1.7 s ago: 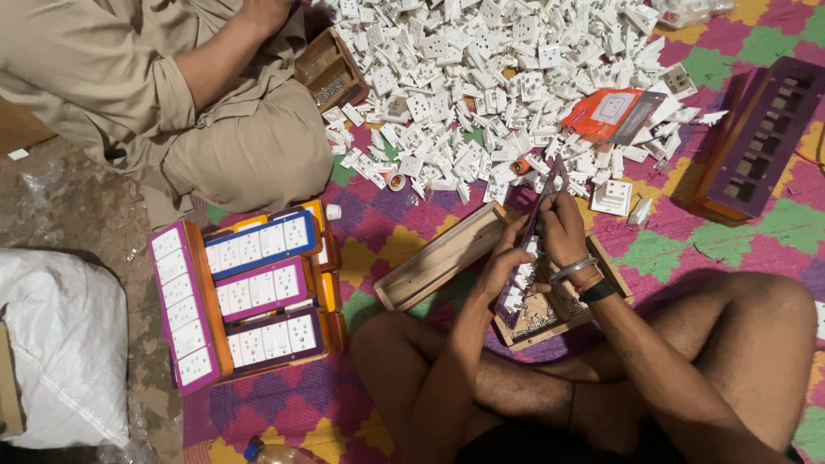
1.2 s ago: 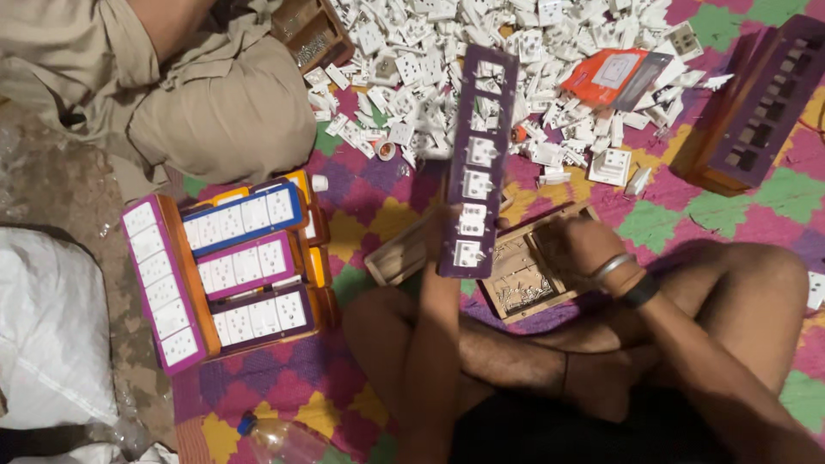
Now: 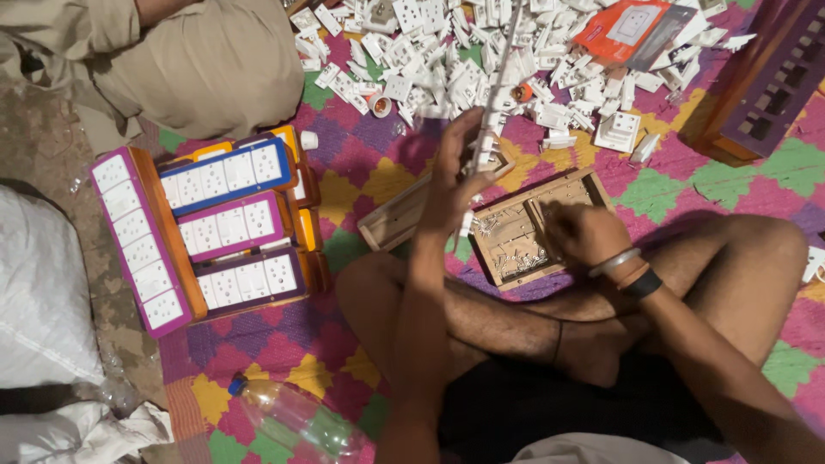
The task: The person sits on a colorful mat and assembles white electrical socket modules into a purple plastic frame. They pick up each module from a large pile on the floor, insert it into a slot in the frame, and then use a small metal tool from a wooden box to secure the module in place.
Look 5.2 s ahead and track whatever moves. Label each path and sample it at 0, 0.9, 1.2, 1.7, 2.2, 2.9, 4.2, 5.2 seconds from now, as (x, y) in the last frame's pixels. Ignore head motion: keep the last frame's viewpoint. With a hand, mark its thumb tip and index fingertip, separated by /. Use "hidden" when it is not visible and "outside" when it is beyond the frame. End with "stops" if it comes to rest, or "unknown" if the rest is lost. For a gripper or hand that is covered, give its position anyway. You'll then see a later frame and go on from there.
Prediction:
purple plastic socket frame: (491, 119) (404, 100) (417, 103) (426, 106) (457, 122) (449, 123) (394, 108) (464, 128)
white switch module: hidden hidden hidden (512, 47) (501, 102) (473, 98) (401, 75) (488, 105)
white switch module: hidden hidden hidden hidden hidden hidden (503, 59) (501, 90)
left hand: (498, 178)/(480, 109) (408, 160)/(368, 98) (420, 160)/(381, 94) (412, 159)/(395, 95) (441, 161)/(441, 98) (441, 174)/(428, 107) (409, 159)/(358, 105) (460, 182)/(441, 113)
right hand: (553, 225)/(559, 219) (471, 57)/(488, 49) (481, 66)/(486, 54) (513, 66)/(512, 45) (517, 96)/(497, 87) (479, 102)/(485, 88) (511, 38)/(496, 24) (504, 104)/(511, 99)

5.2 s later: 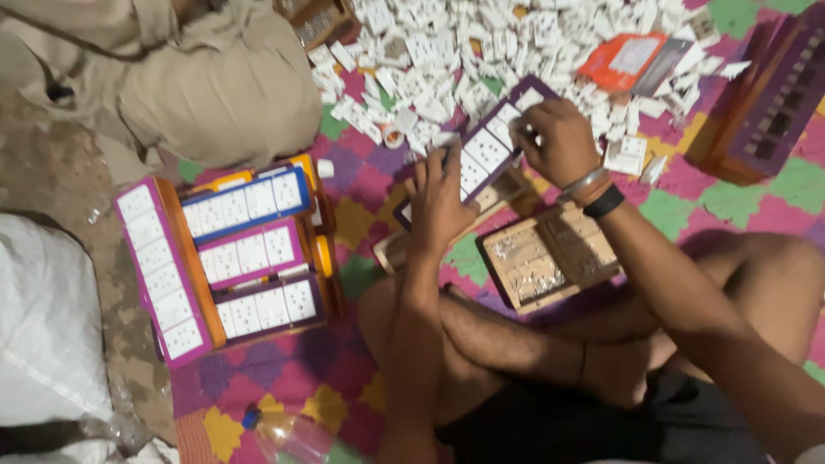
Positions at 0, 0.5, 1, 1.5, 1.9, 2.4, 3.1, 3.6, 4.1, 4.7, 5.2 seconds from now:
purple plastic socket frame: (477, 155) (480, 165) (526, 196) (484, 201) (486, 210) (486, 218) (489, 219) (474, 202) (382, 184) (259, 278) (284, 343)
white switch module: (500, 133) (512, 141) (559, 184) (515, 181) (516, 189) (515, 197) (515, 200) (501, 181) (408, 153) (292, 226) (335, 286)
white switch module: (512, 119) (524, 130) (576, 178) (531, 174) (529, 180) (527, 189) (529, 192) (515, 171) (421, 139) (302, 208) (350, 267)
left hand: (474, 206)/(455, 141) (474, 207)/(470, 149) (509, 236)/(515, 171) (495, 219)/(494, 162) (502, 230)/(491, 171) (501, 240)/(490, 180) (500, 242)/(492, 179) (484, 221)/(477, 164) (405, 212)/(377, 135) (305, 291)/(245, 212) (326, 361)/(289, 265)
right hand: (515, 132)/(522, 126) (527, 139)/(533, 133) (622, 166)/(606, 175) (550, 249)/(549, 227) (550, 243)/(555, 232) (565, 262)/(552, 247) (565, 253)/(557, 244) (562, 253)/(544, 231) (556, 252)/(551, 249) (550, 244)/(547, 245) (556, 248)/(553, 245)

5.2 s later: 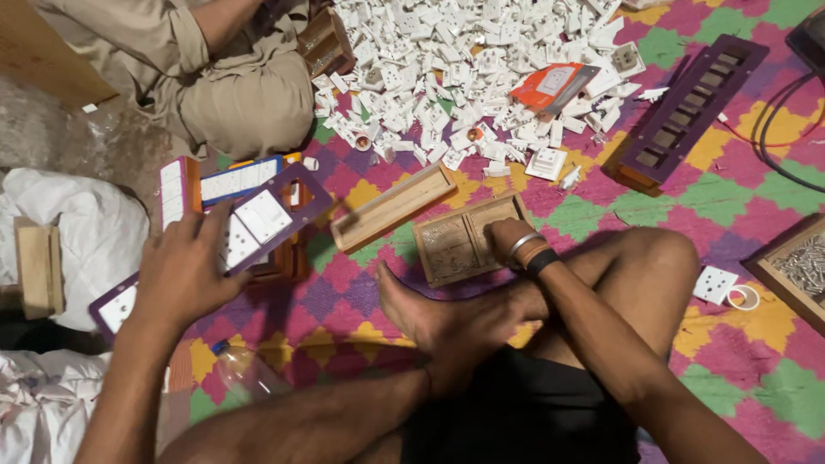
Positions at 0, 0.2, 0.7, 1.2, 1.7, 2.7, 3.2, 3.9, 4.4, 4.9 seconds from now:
purple plastic socket frame: (210, 250) (195, 260) (192, 235) (183, 218) (168, 187) (273, 162) (325, 166) (390, 171) (395, 187) (401, 175)
white switch module: (256, 222) (239, 232) (232, 208) (225, 182) (207, 155) (313, 141) (362, 148) (425, 156) (428, 176) (432, 161)
white switch module: (271, 211) (253, 220) (246, 195) (239, 168) (220, 142) (326, 133) (375, 140) (437, 150) (439, 171) (443, 154)
left hand: (243, 274)/(222, 198) (229, 293)/(200, 213) (210, 272)/(181, 177) (224, 242)/(185, 166) (210, 220)/(165, 152) (299, 191)/(284, 121) unknown
right hand: (489, 243)/(488, 242) (489, 242)/(489, 239) (489, 249)/(493, 241) (484, 251)/(482, 238) (483, 250)/(485, 244) (491, 237)/(498, 230) (535, 219)/(535, 215) (457, 262)/(460, 264) (478, 277)/(483, 275) (479, 276)/(476, 262)

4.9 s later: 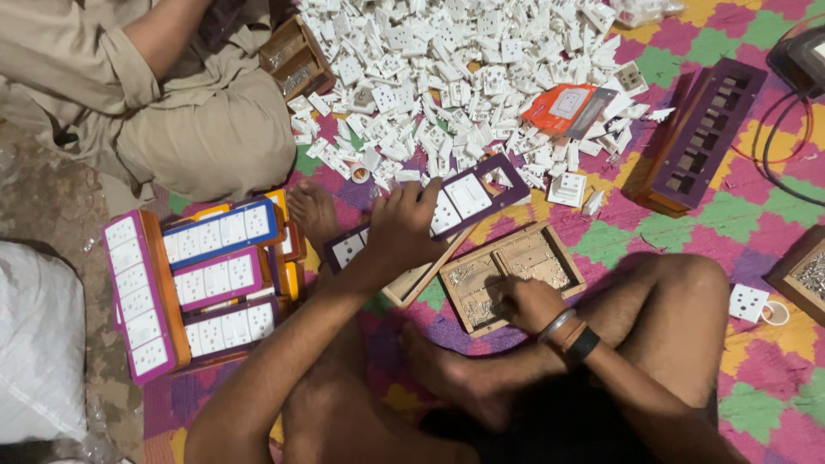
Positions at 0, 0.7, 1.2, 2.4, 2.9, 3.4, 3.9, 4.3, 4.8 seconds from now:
purple plastic socket frame: (427, 217) (425, 206) (419, 202) (429, 209) (426, 215) (424, 214) (430, 217) (434, 221) (440, 216)
white switch module: (462, 200) (461, 187) (457, 183) (463, 189) (461, 194) (459, 195) (466, 200) (471, 204) (478, 198)
white switch module: (474, 192) (472, 179) (469, 175) (475, 180) (472, 186) (470, 186) (479, 191) (483, 196) (490, 190)
left hand: (441, 242)/(437, 182) (445, 240)/(433, 170) (442, 233)/(429, 164) (446, 229)/(431, 170) (441, 235)/(433, 179) (440, 234)/(430, 179) (465, 235)/(438, 181) (454, 241)/(444, 184) (458, 241)/(450, 175)
right hand: (505, 310)/(498, 295) (521, 215)/(520, 216) (489, 184)/(494, 183) (499, 310)/(505, 305) (483, 305)/(489, 301) (486, 305)/(487, 291) (513, 233)/(506, 231) (516, 174)/(503, 170) (492, 167)/(491, 166)

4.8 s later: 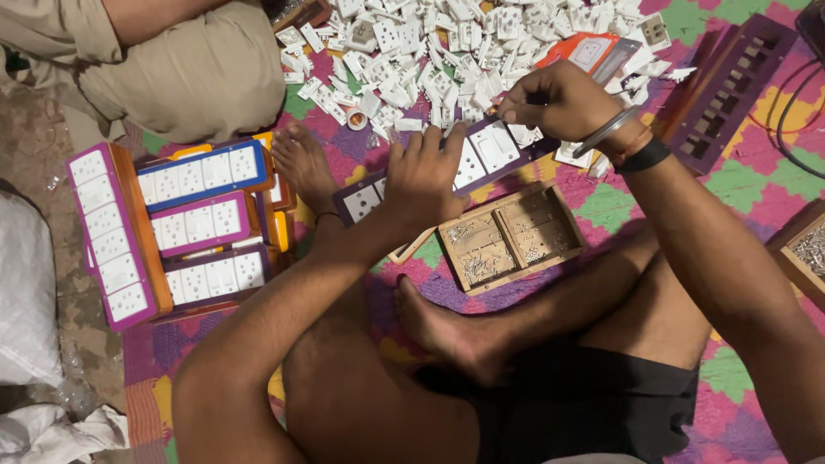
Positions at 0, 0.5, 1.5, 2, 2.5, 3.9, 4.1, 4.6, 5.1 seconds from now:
right hand: (504, 117)/(503, 116) (503, 119)/(503, 116) (473, 277)/(466, 254) (475, 273)/(464, 258) (482, 264)/(485, 262) (490, 125)/(492, 125) (488, 130)/(491, 125) (497, 149)/(508, 148) (475, 276)/(474, 261)

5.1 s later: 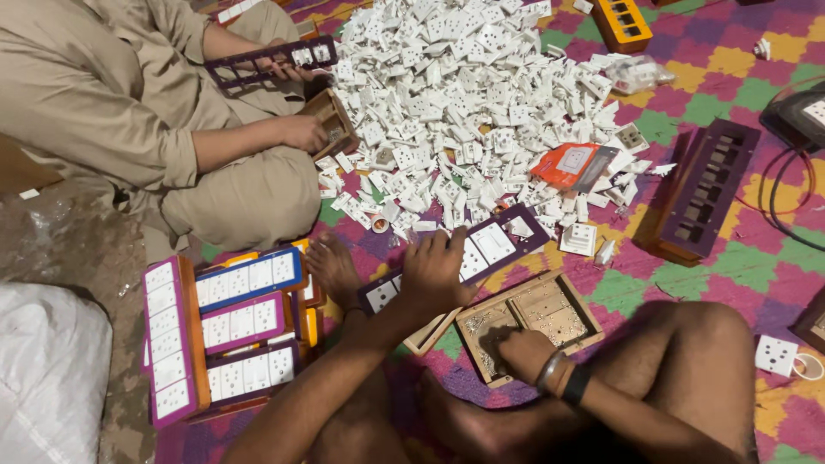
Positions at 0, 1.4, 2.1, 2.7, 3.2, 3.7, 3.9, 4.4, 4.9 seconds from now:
purple plastic socket frame: (454, 262) (452, 265) (456, 252) (454, 254) (454, 254) (458, 259) (455, 257) (473, 234) (486, 238)
white switch module: (486, 246) (487, 251) (491, 236) (488, 235) (485, 235) (489, 241) (485, 237) (495, 219) (500, 224)
white switch module: (499, 238) (500, 244) (502, 227) (497, 225) (496, 227) (501, 235) (496, 229) (507, 209) (512, 215)
left hand: (473, 285)/(461, 228) (469, 295)/(462, 231) (484, 279)/(465, 217) (479, 283)/(465, 218) (482, 274)/(458, 220) (473, 287)/(460, 227) (471, 281)/(460, 222) (491, 259)/(464, 203) (485, 273)/(519, 225)
right hand: (499, 367)/(496, 351) (504, 342)/(495, 338) (512, 243)/(509, 242) (502, 249)/(506, 247) (493, 265)/(493, 248) (510, 278)/(499, 253) (509, 274)/(498, 251) (546, 190)/(540, 184) (553, 196)/(541, 184)

